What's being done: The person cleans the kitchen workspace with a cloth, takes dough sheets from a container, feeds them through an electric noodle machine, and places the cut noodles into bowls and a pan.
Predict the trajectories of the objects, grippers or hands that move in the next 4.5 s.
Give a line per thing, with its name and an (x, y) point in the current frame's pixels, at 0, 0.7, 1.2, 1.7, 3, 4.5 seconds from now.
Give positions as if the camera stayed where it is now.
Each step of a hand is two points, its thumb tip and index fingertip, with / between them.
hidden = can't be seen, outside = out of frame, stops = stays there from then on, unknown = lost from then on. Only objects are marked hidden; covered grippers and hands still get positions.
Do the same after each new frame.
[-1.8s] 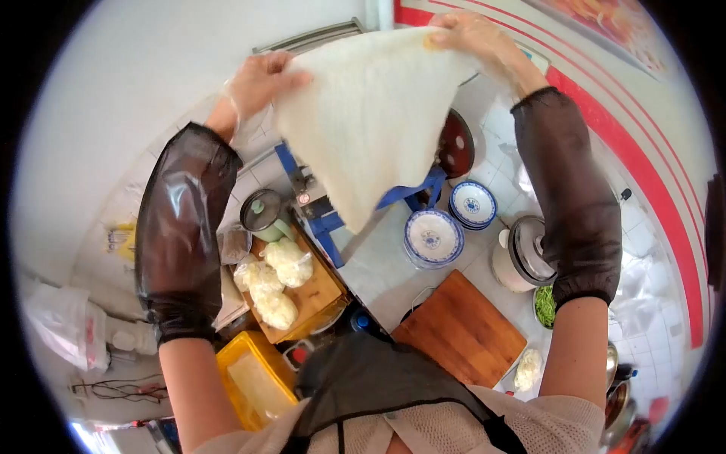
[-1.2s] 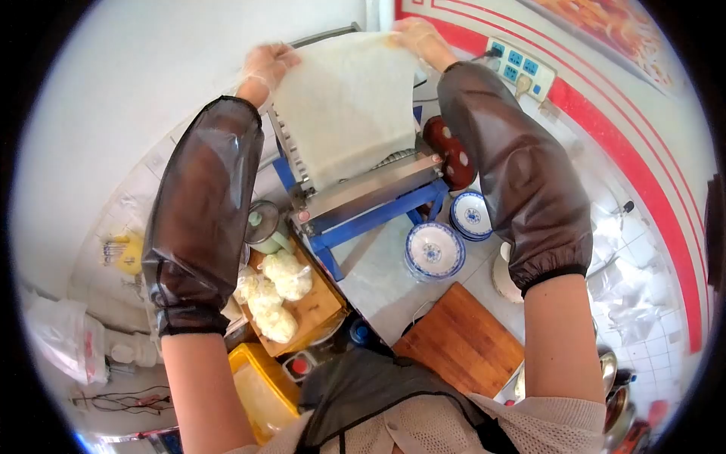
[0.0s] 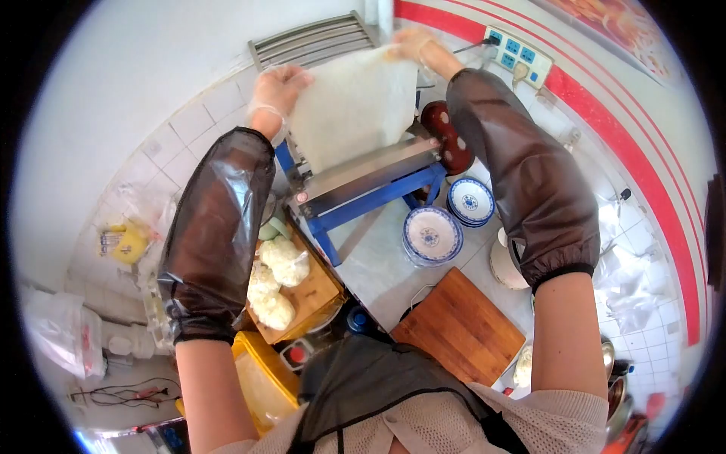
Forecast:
white dough sheet: (352, 108) (350, 120) (356, 129) (358, 141) hidden hidden
noodles in a clear bag: (524, 365) (524, 365) (524, 365) (524, 365) (524, 365) (526, 382)
left hand: (310, 77)/(303, 78) (313, 103)/(308, 106) (318, 126)/(312, 127) (320, 144)/(318, 136) (356, 252)/(352, 242) (617, 373)/(623, 368)
right hand: (387, 52)/(391, 46) (382, 79)/(388, 70) (383, 96)/(391, 87) (384, 107)/(389, 101) (403, 256)/(405, 248) (535, 383)/(538, 378)

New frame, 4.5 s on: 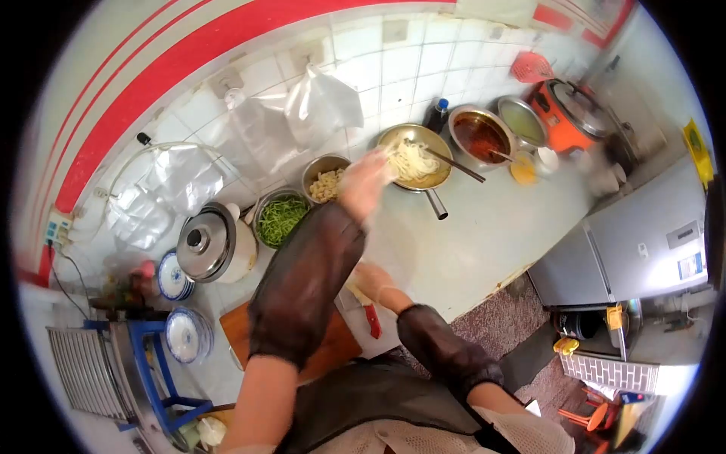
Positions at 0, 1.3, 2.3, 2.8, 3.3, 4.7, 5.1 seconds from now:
blue-patterned bowl: (174, 274) (173, 272) (291, 342) (294, 329) (288, 346) (234, 359) (257, 343)
noodles in a clear bag: (358, 286) (350, 354) (292, 345) (295, 333) (286, 346) (230, 356) (254, 347)
left hand: (382, 174)/(384, 157) (173, 287)/(174, 288) (262, 376)/(254, 373) (270, 354)/(270, 357) (247, 379)/(252, 373) (217, 409)/(222, 375) (234, 383)/(244, 357)
right hand: (358, 282)/(357, 272) (329, 362)/(329, 346) (283, 340)/(281, 337) (288, 327)/(279, 323) (280, 322)/(279, 316) (260, 365)/(248, 355) (239, 359)/(223, 347)

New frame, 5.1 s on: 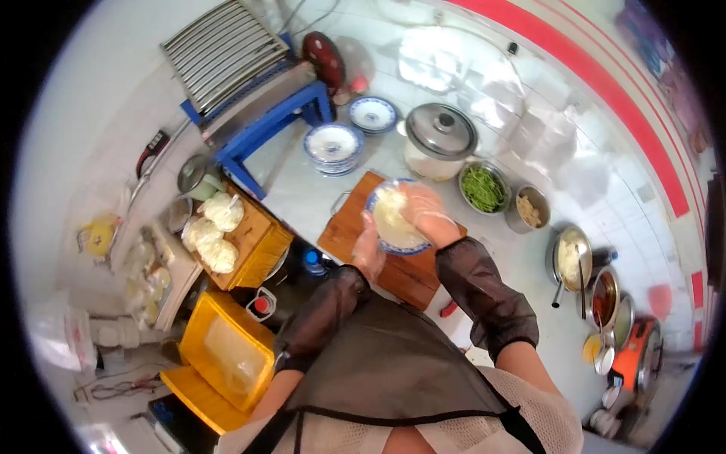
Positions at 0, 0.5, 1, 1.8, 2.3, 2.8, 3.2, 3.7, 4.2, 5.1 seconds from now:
blue-patterned bowl: (399, 217) (399, 240) (400, 239) (397, 235) (398, 236) (398, 236) (398, 236) (401, 238) (388, 234) (569, 292)
noodles in a clear bag: (395, 216) (396, 239) (399, 239) (395, 237) (398, 236) (398, 236) (398, 236) (401, 238) (389, 234) (569, 293)
pair of dark chopsticks: (582, 284) (582, 284) (582, 284) (582, 284) (582, 284) (582, 284) (582, 284) (582, 284) (581, 279) (564, 294)
left hand: (367, 212)/(390, 211) (377, 231)/(376, 232) (274, 172)/(259, 173) (316, 167)/(313, 160) (299, 185)/(295, 184) (305, 159)/(304, 158) (388, 197)/(387, 194) (391, 234)/(393, 226) (386, 252)/(386, 243) (566, 308)/(567, 299)
right hand: (403, 207)/(400, 188) (400, 242)/(402, 226) (392, 230)/(397, 214) (385, 212)/(385, 197) (380, 8)/outside (365, 22)/(365, 16) (408, 195)/(410, 188) (442, 259)/(444, 247) (583, 301)/(586, 297) (587, 304)/(588, 289)

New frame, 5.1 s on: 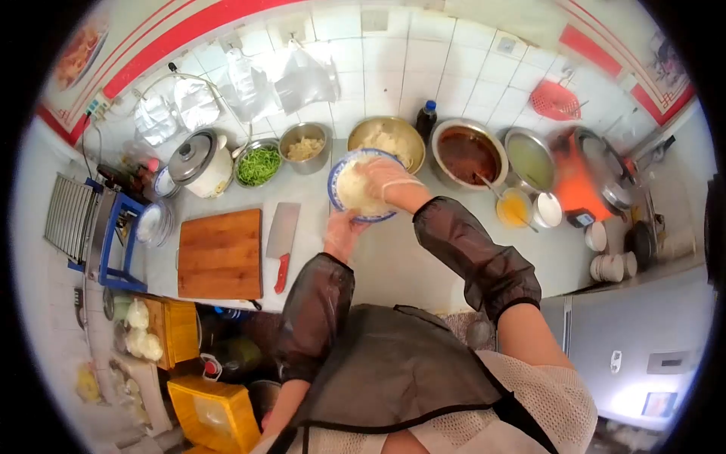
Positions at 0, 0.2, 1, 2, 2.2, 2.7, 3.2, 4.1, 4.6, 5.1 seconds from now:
blue-patterned bowl: (365, 186) (372, 179) (361, 171) (285, 199) (284, 201) (288, 210) (291, 192) (290, 182) stops
noodles in a clear bag: (361, 187) (370, 179) (362, 173) (285, 199) (284, 201) (288, 210) (291, 192) (293, 192) (293, 192) hidden
bunch of cut noodles: (389, 143) (389, 143) (389, 143) (389, 143) (389, 143) (389, 143) (389, 143) (358, 182) (352, 193) (294, 218)
golden pan with handle: (388, 143) (388, 143) (388, 143) (388, 143) (388, 143) (388, 143) (388, 143) (361, 181) (355, 192) (293, 219)
pair of dark chopsticks: (407, 187) (409, 192) (409, 192) (409, 192) (409, 192) (409, 192) (409, 192) (402, 237) (402, 249) (347, 264)
dark bottle with blue cap: (425, 120) (425, 120) (425, 120) (425, 120) (425, 120) (425, 120) (425, 120) (398, 114) (394, 113) (402, 113)
handful of long noodles: hidden (364, 163) (365, 108) (378, 126) (374, 134) hidden hidden hidden hidden hidden
left hand: (354, 206)/(356, 195) (364, 200)/(366, 190) (354, 191)/(355, 181) (293, 219)/(291, 215) (286, 224)/(285, 221) (283, 229)/(279, 222) (291, 212)/(281, 211) (368, 213)/(368, 224) (363, 232)/(366, 244) (304, 256)/(309, 268)
right hand: (370, 183)/(360, 167) (380, 156)/(370, 143) (370, 79)/(358, 67) (388, 109)/(387, 94) (356, 149)/(353, 143) (292, 163)/(295, 165) (299, 158)/(291, 155) (392, 127)/(387, 105) (399, 121)/(394, 103) (391, 126)/(408, 116)

